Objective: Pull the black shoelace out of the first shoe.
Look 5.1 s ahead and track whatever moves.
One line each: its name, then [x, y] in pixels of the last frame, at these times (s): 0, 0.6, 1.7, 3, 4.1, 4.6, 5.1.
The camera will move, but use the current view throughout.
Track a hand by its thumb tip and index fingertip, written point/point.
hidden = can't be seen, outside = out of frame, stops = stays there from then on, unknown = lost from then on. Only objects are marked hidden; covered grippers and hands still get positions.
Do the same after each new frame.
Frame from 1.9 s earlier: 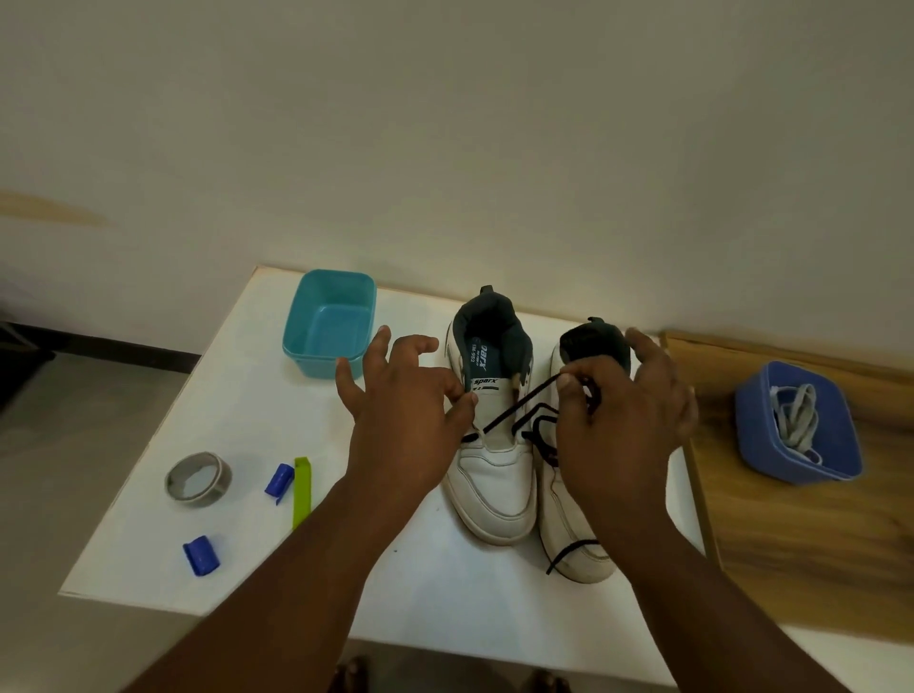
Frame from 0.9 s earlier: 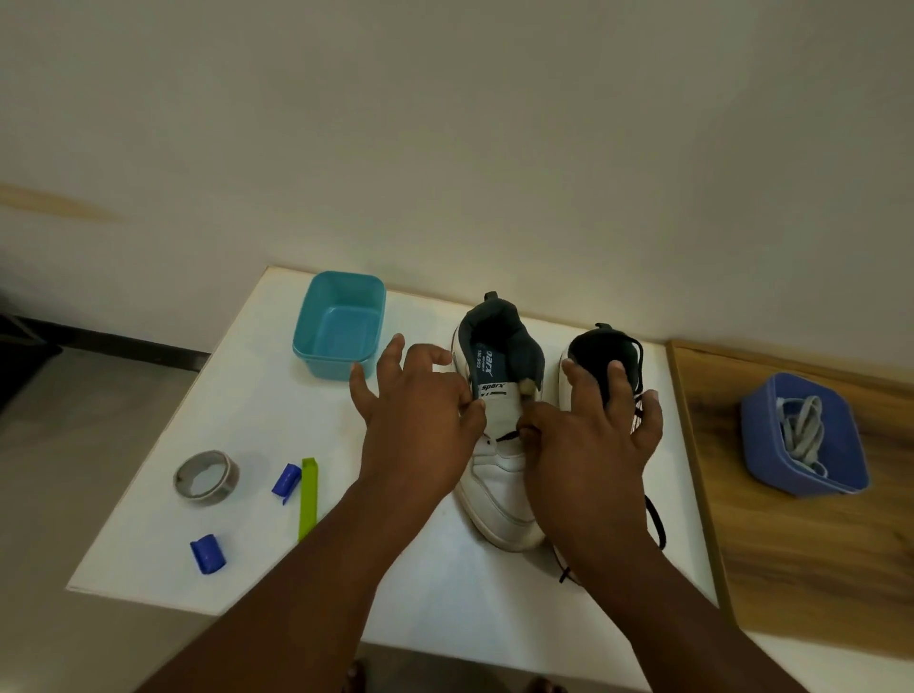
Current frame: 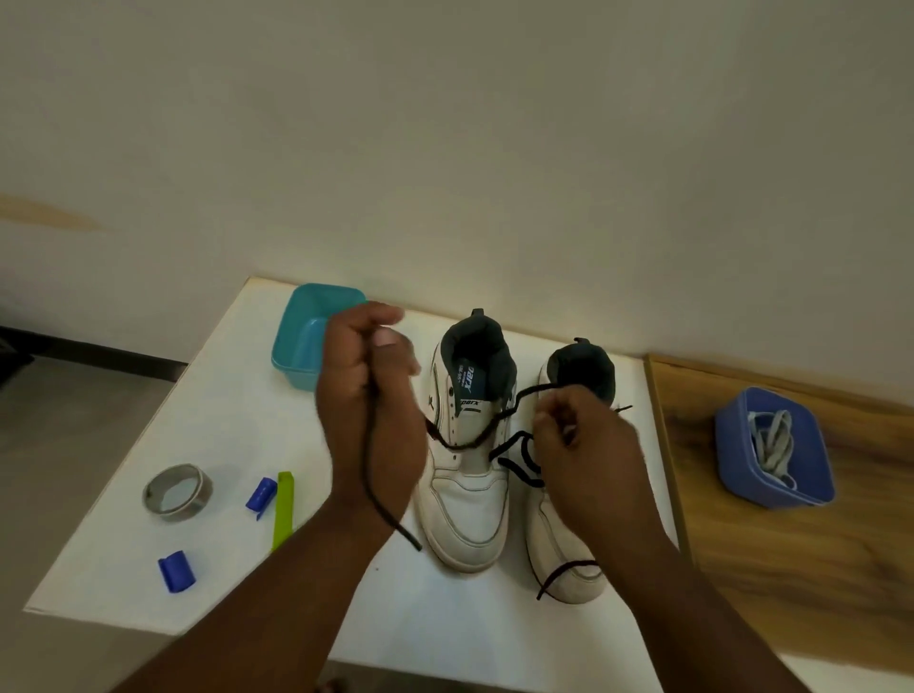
black shoelace: [468, 443] [499, 425] [515, 459] [503, 439] [582, 364] [609, 372] [638, 381]
left hand: [381, 333]/[402, 319] [499, 407]/[492, 368] [496, 471]/[462, 379] [495, 471]/[455, 375] [503, 424]/[492, 411] [495, 450]/[499, 434] [505, 440]/[498, 432]
right hand: [542, 411]/[534, 408] [545, 441]/[530, 428] [562, 409]/[558, 418] [529, 426]/[520, 427] [624, 365]/[593, 363] unknown

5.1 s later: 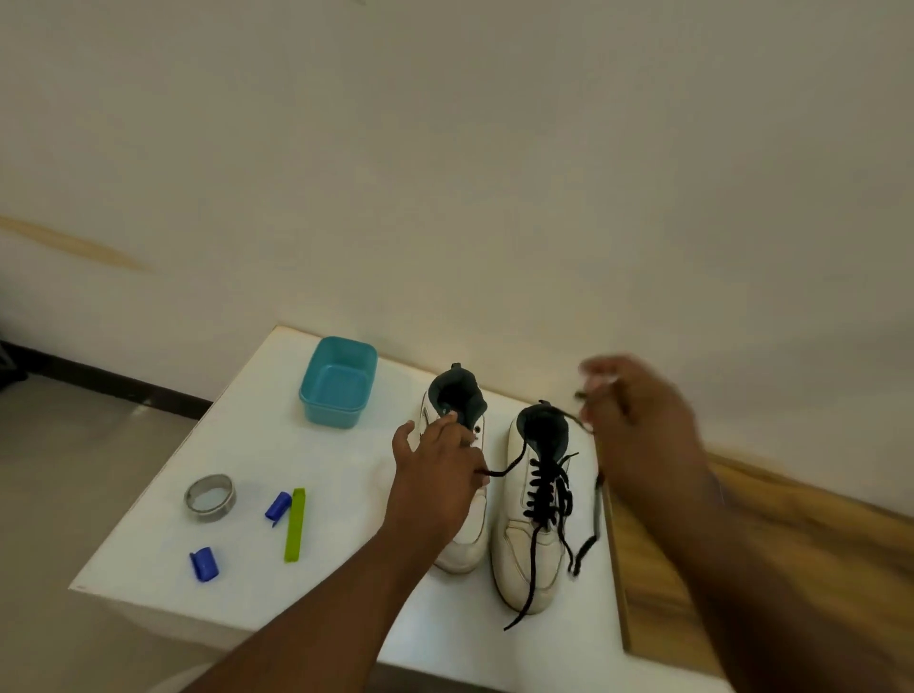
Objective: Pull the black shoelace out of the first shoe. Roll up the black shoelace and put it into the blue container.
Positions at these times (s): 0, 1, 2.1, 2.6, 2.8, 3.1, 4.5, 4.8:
black shoelace: [578, 421] [495, 555] hidden hidden hidden hidden hidden hidden
left hand: [484, 470]/[479, 465] [479, 506]/[469, 463] unknown
right hand: [614, 370]/[589, 366] [516, 484]/[506, 487] unknown

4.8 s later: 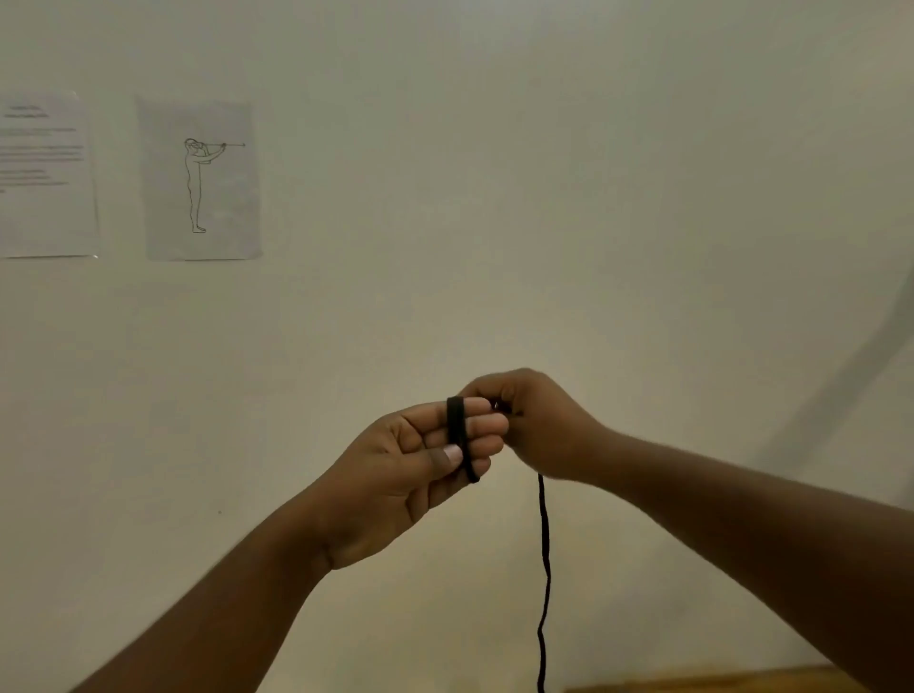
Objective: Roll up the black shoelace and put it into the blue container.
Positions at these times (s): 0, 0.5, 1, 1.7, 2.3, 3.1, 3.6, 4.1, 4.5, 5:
black shoelace: [458, 429] [446, 446] [474, 477] [444, 452] [429, 426] [452, 481] [393, 474] [419, 473] [432, 514] [421, 513]
left hand: [456, 451]/[487, 409] [429, 453]/[456, 408] [459, 493]/[491, 456] [436, 471]/[462, 426] [425, 437]/[449, 393] [442, 490]/[474, 446] [385, 487]/[417, 445] [415, 485]/[439, 441] [420, 525]/[458, 492] [421, 523]/[450, 478]
right hand: [476, 414]/[459, 425] [500, 454]/[518, 471] [483, 408]/[489, 425] [474, 429]/[488, 452] [461, 492]/[449, 515] [453, 422]/[445, 440] [459, 426]/[456, 452] [448, 522]/[447, 548] [431, 456]/[441, 471] [440, 500]/[416, 493]

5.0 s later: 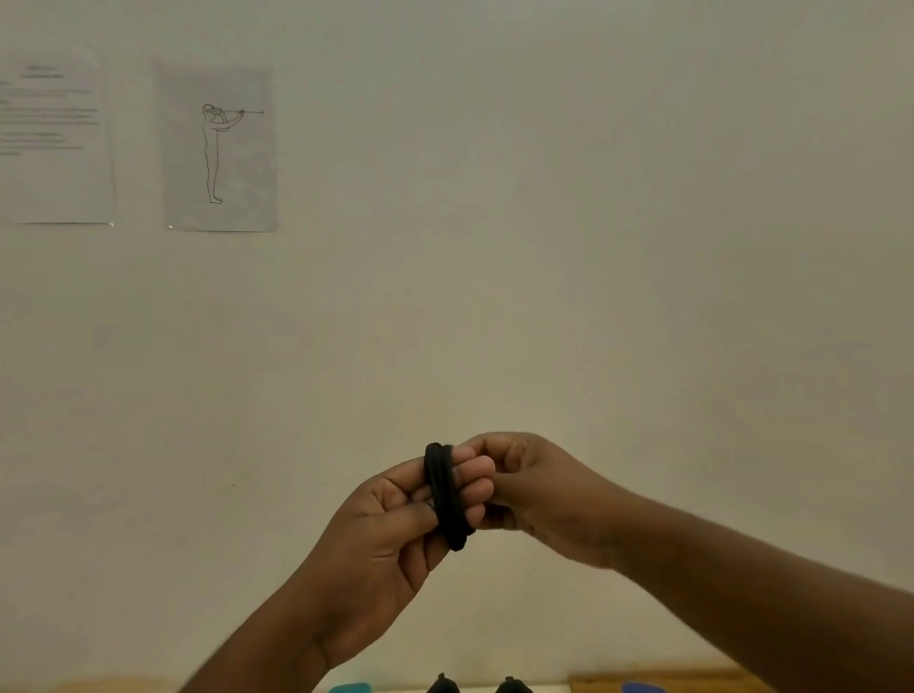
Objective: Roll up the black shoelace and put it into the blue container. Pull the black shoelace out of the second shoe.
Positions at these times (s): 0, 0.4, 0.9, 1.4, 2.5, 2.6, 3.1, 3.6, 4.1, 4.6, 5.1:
black shoelace: [446, 494] [447, 509] [452, 523] [453, 544] outside outside outside stops
left hand: [447, 504]/[478, 459] [444, 509]/[480, 476] [438, 493]/[456, 530] [432, 519]/[465, 534] outside outside outside [318, 675]/[315, 644] [344, 652]/[334, 613] outside/[481, 648] outside
right hand: [464, 482]/[440, 474] [471, 492]/[439, 501] [468, 521]/[436, 511] [478, 526]/[455, 517] outside outside outside outside/[333, 652] outside/[345, 636] outside/[524, 650] outside

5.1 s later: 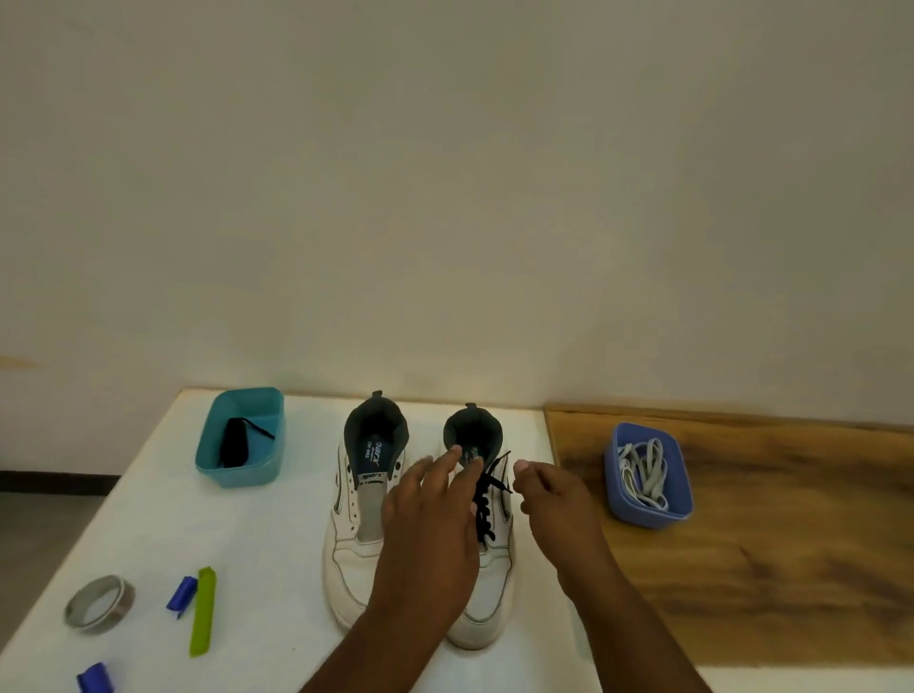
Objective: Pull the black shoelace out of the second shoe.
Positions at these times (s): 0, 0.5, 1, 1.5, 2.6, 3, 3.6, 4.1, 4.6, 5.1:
black shoelace: [486, 500] [478, 489] [466, 512] [460, 496] [444, 495] [444, 505] [448, 517] stops
left hand: [470, 507]/[481, 456] [469, 482]/[459, 421] [450, 493]/[462, 484] [449, 484]/[458, 442] [427, 429]/[437, 438] [345, 408]/[366, 409] [391, 581]/[437, 514] [411, 471]/[427, 469] [415, 481]/[436, 465] [420, 483]/[438, 468]
right hand: [522, 460]/[513, 483] [517, 425]/[514, 434] [583, 412]/[601, 401] [519, 426]/[509, 441] [443, 484]/[448, 463] [523, 429]/[519, 436] [473, 491]/[447, 465] [478, 475]/[466, 473] [441, 485]/[436, 480] [456, 478]/[443, 461]

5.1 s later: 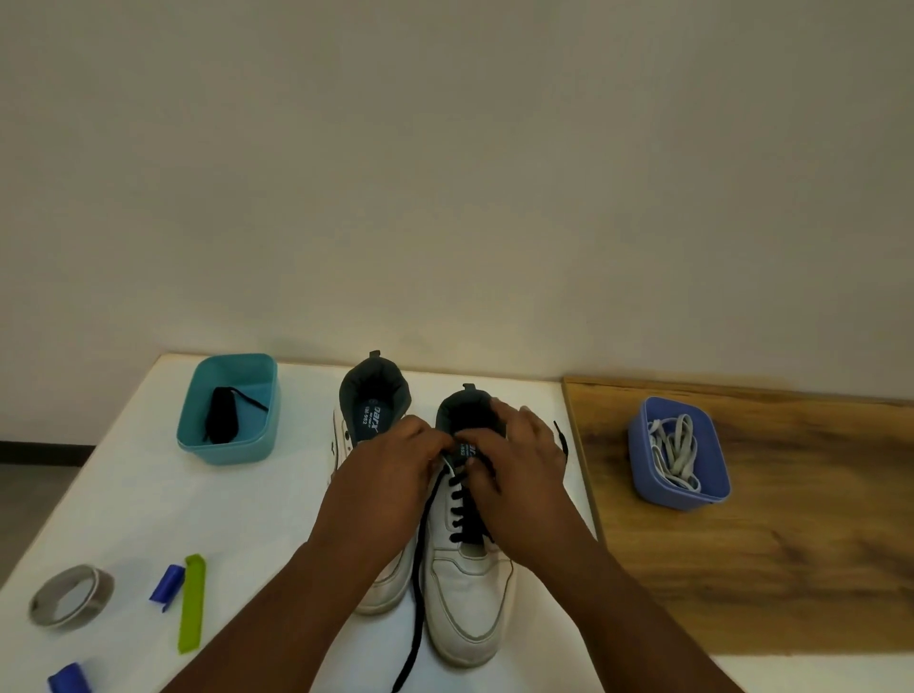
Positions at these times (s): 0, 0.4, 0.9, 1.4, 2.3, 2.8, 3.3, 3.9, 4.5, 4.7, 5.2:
black shoelace: [464, 500] [476, 497] [476, 493] [478, 497] [482, 509] [475, 508] [473, 507] [471, 510] [468, 501] [468, 501] [478, 508]
left hand: [434, 461]/[453, 446] [435, 455]/[452, 445] [439, 456]/[455, 444] [411, 480]/[452, 445] [462, 463]/[459, 465] [463, 450]/[462, 455] [461, 452]/[462, 458] [440, 438]/[423, 389] [404, 469]/[431, 448] [403, 457]/[428, 444] [473, 476]/[465, 481]
right hand: [474, 456]/[458, 437] [550, 427]/[540, 421] [557, 415]/[543, 427] [498, 437]/[487, 446] [499, 464]/[473, 435] [510, 460]/[486, 451] [509, 457]/[484, 448] [501, 456]/[482, 444] [509, 457]/[498, 454] [513, 458]/[500, 457] [506, 460]/[483, 448]

